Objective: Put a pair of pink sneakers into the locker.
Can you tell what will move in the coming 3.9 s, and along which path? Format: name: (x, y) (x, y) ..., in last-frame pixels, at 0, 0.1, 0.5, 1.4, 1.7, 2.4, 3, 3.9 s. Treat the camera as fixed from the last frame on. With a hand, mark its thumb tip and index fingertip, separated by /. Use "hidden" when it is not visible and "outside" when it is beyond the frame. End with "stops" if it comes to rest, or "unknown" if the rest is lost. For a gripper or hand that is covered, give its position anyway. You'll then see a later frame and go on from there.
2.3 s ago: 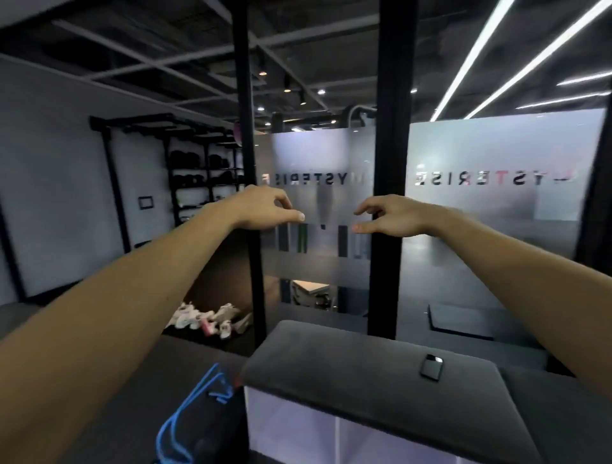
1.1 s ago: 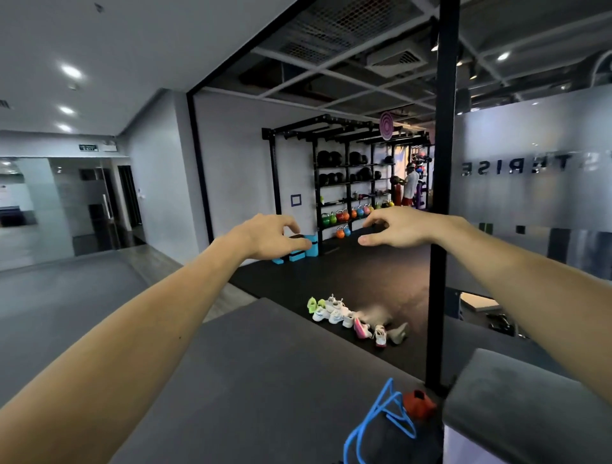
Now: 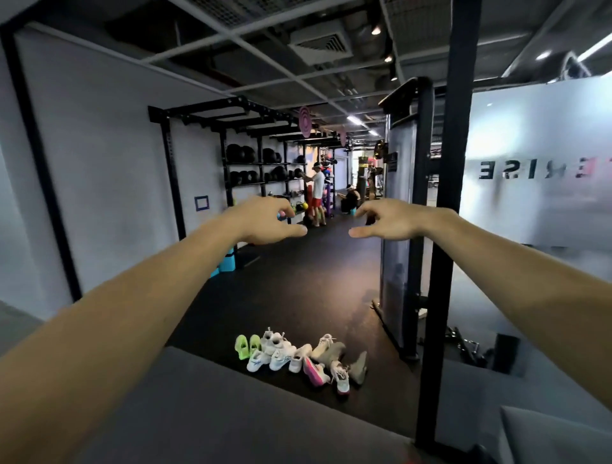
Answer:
left hand: (308, 228)/(294, 215) (303, 225)/(293, 213) (303, 210)/(299, 203) (313, 207)/(313, 203) (325, 211)/(324, 208) (333, 273)/(333, 270) (327, 357)/(327, 357) (315, 371)/(315, 373)
right hand: (347, 228)/(353, 214) (340, 223)/(348, 211) (327, 214)/(334, 207) (325, 209)/(332, 206) (337, 212)/(342, 209) (343, 271)/(345, 271) (339, 355)/(342, 356) (335, 376)/(335, 373)

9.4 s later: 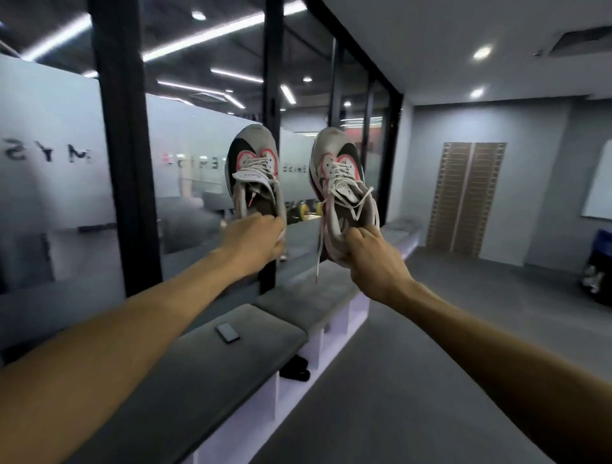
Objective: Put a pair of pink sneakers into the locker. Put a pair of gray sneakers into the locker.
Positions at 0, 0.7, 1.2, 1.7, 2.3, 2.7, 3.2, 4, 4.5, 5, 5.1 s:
pink and white sneaker: (256, 179) (85, 205) (51, 285) outside outside outside outside outside outside stops
pink and white sneaker: (343, 189) (176, 206) (139, 258) (146, 440) outside outside outside outside outside stops
left hand: (280, 238)/(271, 235) (132, 269)/(121, 268) (96, 342)/(83, 343) outside outside outside outside outside outside outside outside
right hand: (354, 255)/(348, 248) (196, 262)/(196, 255) (152, 318)/(154, 313) outside outside outside outside outside outside outside outside

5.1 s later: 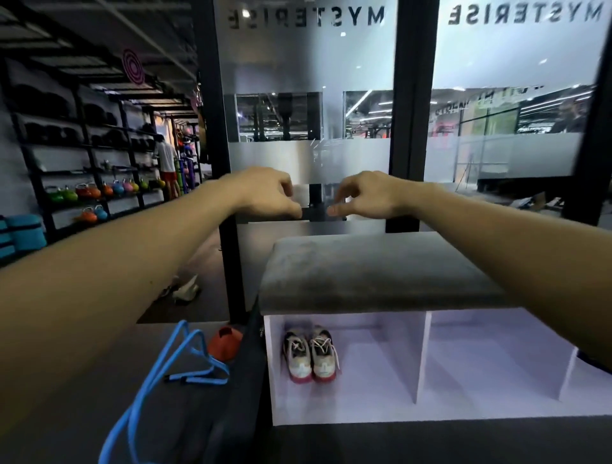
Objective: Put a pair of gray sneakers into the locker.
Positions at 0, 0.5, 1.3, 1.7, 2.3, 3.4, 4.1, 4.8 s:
left hand: (303, 212)/(292, 197) (296, 110)/(285, 99) unknown
right hand: (326, 211)/(335, 205) (329, 126)/(327, 116) unknown

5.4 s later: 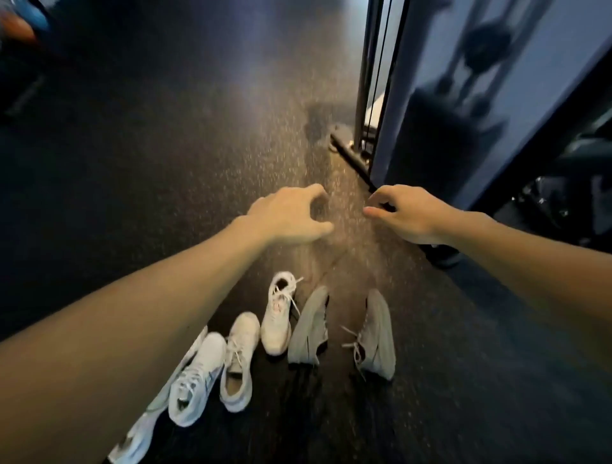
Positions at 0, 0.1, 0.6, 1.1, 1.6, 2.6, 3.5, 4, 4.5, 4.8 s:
gray sneaker: (310, 327) (310, 327) (310, 327) (308, 319) (327, 310) outside hidden hidden hidden hidden
gray sneaker: (377, 335) (377, 335) (377, 335) (380, 325) (372, 322) outside hidden hidden hidden hidden
left hand: (337, 225)/(330, 199) (335, 261)/(329, 237) (334, 352)/(333, 337) (314, 365)/(314, 356) (315, 340)/(317, 337) unknown
right hand: (360, 210)/(367, 204) (357, 248)/(364, 241) (353, 350)/(357, 342) (365, 373)/(363, 359) (359, 352)/(362, 344) unknown

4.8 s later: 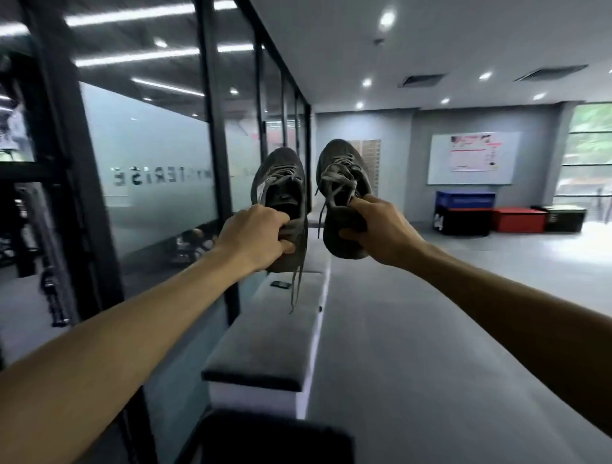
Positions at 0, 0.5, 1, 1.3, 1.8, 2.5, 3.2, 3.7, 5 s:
gray sneaker: (282, 204) (493, 204) (519, 190) (515, 190) (475, 179) (398, 180) (381, 194) (366, 221) (372, 350)
gray sneaker: (344, 196) (554, 208) (571, 192) (565, 191) (499, 180) (409, 178) (377, 192) (360, 218) (369, 342)
left hand: (296, 248)/(284, 240) (505, 237)/(500, 228) (530, 210)/(523, 205) (525, 207)/(518, 203) (482, 192)/(476, 190) (402, 192)/(400, 190) (383, 206)/(385, 204) (367, 236)/(369, 235) (380, 358)/(380, 357)
right hand: (344, 231)/(345, 215) (555, 235)/(554, 220) (567, 211)/(569, 202) (560, 206)/(563, 198) (498, 191)/(498, 185) (410, 189)/(408, 185) (380, 203)/(378, 199) (362, 231)/(362, 227) (375, 349)/(374, 346)

